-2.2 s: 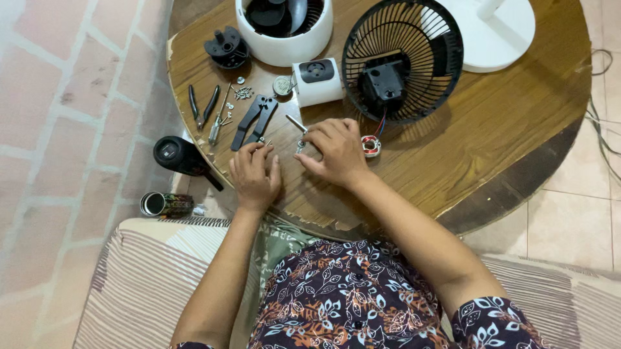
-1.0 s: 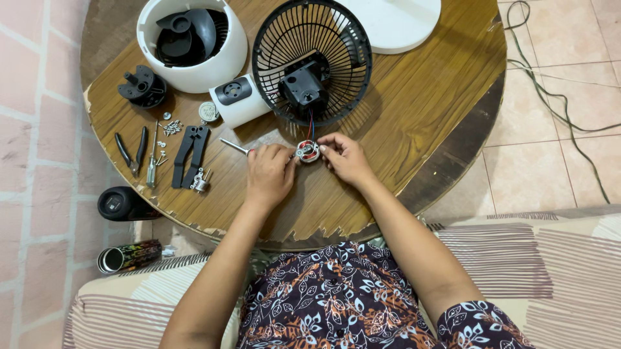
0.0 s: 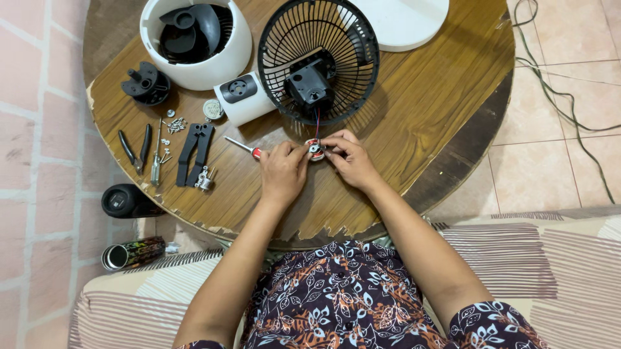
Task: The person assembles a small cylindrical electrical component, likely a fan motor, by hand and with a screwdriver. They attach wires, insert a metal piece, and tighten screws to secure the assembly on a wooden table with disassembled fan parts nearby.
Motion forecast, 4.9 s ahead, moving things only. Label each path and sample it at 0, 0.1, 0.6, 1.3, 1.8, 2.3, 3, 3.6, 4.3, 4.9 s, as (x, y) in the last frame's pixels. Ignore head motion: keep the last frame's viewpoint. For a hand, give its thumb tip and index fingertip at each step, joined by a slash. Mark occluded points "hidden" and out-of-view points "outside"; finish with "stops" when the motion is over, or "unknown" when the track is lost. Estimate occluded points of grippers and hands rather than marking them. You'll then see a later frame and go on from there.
right hand: (327, 154)/(321, 143) (327, 154)/(321, 143) (327, 154)/(321, 145) (324, 155)/(323, 147) (325, 153)/(324, 147) (328, 152)/(325, 143) (333, 161)/(329, 143) (331, 158)/(330, 146) (330, 156)/(327, 148) (337, 155)/(334, 148)

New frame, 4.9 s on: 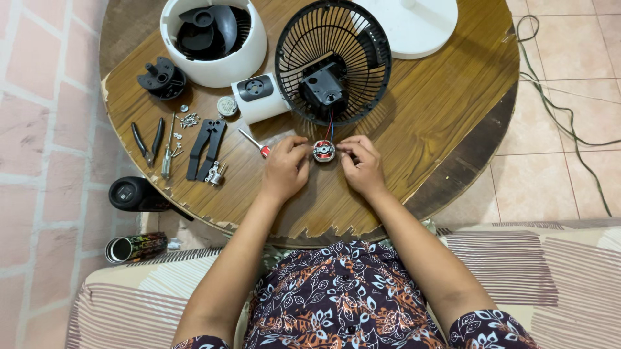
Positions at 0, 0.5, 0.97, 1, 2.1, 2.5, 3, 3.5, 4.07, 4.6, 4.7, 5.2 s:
small motor stator with red windings: (323, 151) (315, 149) (315, 149) (315, 149) (315, 149) (315, 149) (315, 149) (315, 149) (315, 149) (312, 159) stops
silver cylindrical rotor with shaft: (218, 178) (218, 178) (213, 174) (208, 176) (214, 177) (225, 181) (240, 181) (298, 172) (319, 175) (342, 148) stops
left hand: (306, 158)/(309, 151) (306, 158)/(304, 143) (219, 167)/(213, 161) (213, 169)/(207, 164) (214, 180)/(203, 173) (229, 186)/(216, 177) (244, 186)/(233, 175) (301, 181)/(298, 165) (306, 177)/(312, 165) (315, 174)/(306, 154) (316, 173)/(306, 151) (317, 171)/(310, 154)
right hand: (343, 153)/(339, 146) (341, 155)/(337, 149) (308, 149)/(301, 142) (300, 150)/(293, 143) (224, 160)/(219, 161) (229, 164)/(232, 165) (246, 180)/(246, 174) (307, 173)/(309, 169) (328, 174)/(333, 172) (349, 152)/(351, 153) stops

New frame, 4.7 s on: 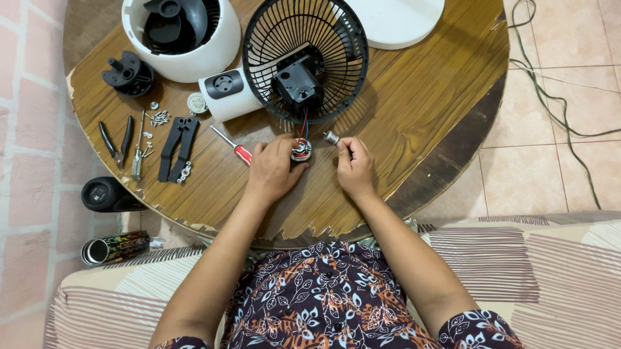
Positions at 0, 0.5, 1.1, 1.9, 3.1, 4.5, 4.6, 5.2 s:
silver cylindrical rotor with shaft: (332, 139) (331, 138) (330, 145) (318, 149) stops
left hand: (305, 165)/(294, 142) (306, 163)/(298, 146) (296, 143)/(298, 142) (301, 148)/(299, 145) (310, 153)/(303, 147) stops
right hand: (340, 142)/(342, 145) (338, 142)/(340, 145) (338, 148)/(340, 150) (325, 152)/(329, 151) (323, 150)/(328, 150) (323, 150)/(328, 149) (323, 152)/(330, 142) (338, 145)/(334, 149)

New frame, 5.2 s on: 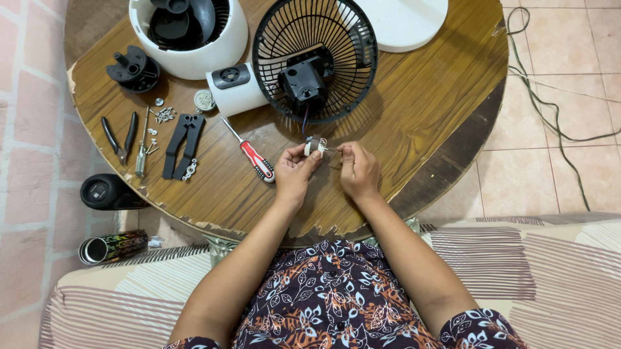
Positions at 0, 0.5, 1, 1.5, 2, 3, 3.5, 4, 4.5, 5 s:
small motor stator with red windings: (314, 146) (317, 148) (317, 147) (318, 147) (321, 147) (326, 147) (327, 146) (326, 146) (327, 144) (330, 139)
left hand: (315, 153)/(308, 146) (316, 154)/(309, 146) (316, 154)/(309, 146) (320, 158)/(310, 145) (323, 158)/(313, 146) (325, 161)/(319, 142) (323, 164)/(321, 142) (319, 164)/(319, 141) (320, 163)/(316, 139) (303, 171)/(302, 145)
right hand: (345, 145)/(340, 149) (330, 153)/(335, 152) (334, 151)/(335, 146) (331, 153)/(334, 152) (323, 167)/(328, 132) (328, 161)/(333, 133) (328, 162)/(334, 134) (325, 161)/(331, 134) (324, 162)/(333, 131) (329, 154)/(342, 133)

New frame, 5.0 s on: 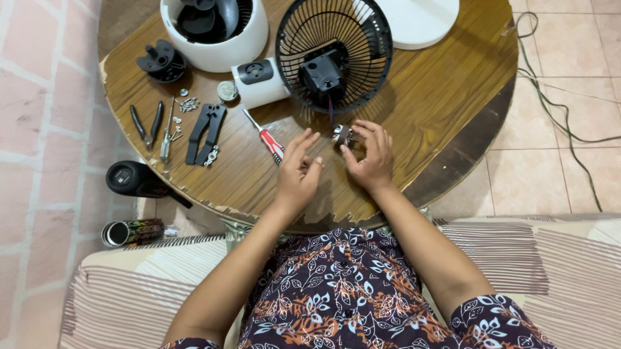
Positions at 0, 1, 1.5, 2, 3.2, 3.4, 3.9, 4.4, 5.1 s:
small metal bearing bracket: (212, 156) (196, 156) (199, 162) (209, 168) (377, 133) (374, 136) (366, 142) (356, 143) (352, 146)
left hand: (318, 161)/(317, 136) (199, 172)/(191, 164) (198, 171)/(193, 166) (199, 173)/(196, 166) (327, 151)/(319, 136) (342, 158)/(330, 131) stops
right hand: (342, 147)/(355, 127) (216, 165)/(198, 144) (215, 166)/(203, 149) (222, 169)/(219, 160) (370, 139)/(375, 126) (367, 144)/(373, 133) (360, 150)/(366, 136) (357, 154)/(361, 140) (354, 155)/(356, 142)

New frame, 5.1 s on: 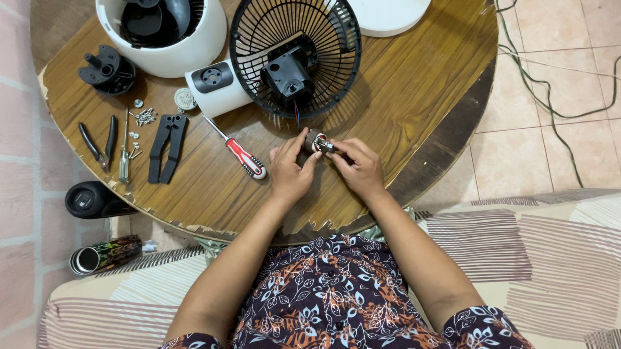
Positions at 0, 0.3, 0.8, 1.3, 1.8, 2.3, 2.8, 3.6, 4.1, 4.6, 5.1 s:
small metal bearing bracket: (328, 146) (326, 146) (325, 145) (326, 147) (326, 147) (320, 142) (313, 141) (316, 143) stops
right hand: (330, 156)/(332, 141) (328, 157)/(331, 143) (330, 155)/(333, 143) (329, 156)/(331, 144) (331, 156)/(332, 146) (334, 154)/(336, 139) (326, 166)/(324, 155) (322, 160)/(337, 144) (327, 160)/(324, 145) stops

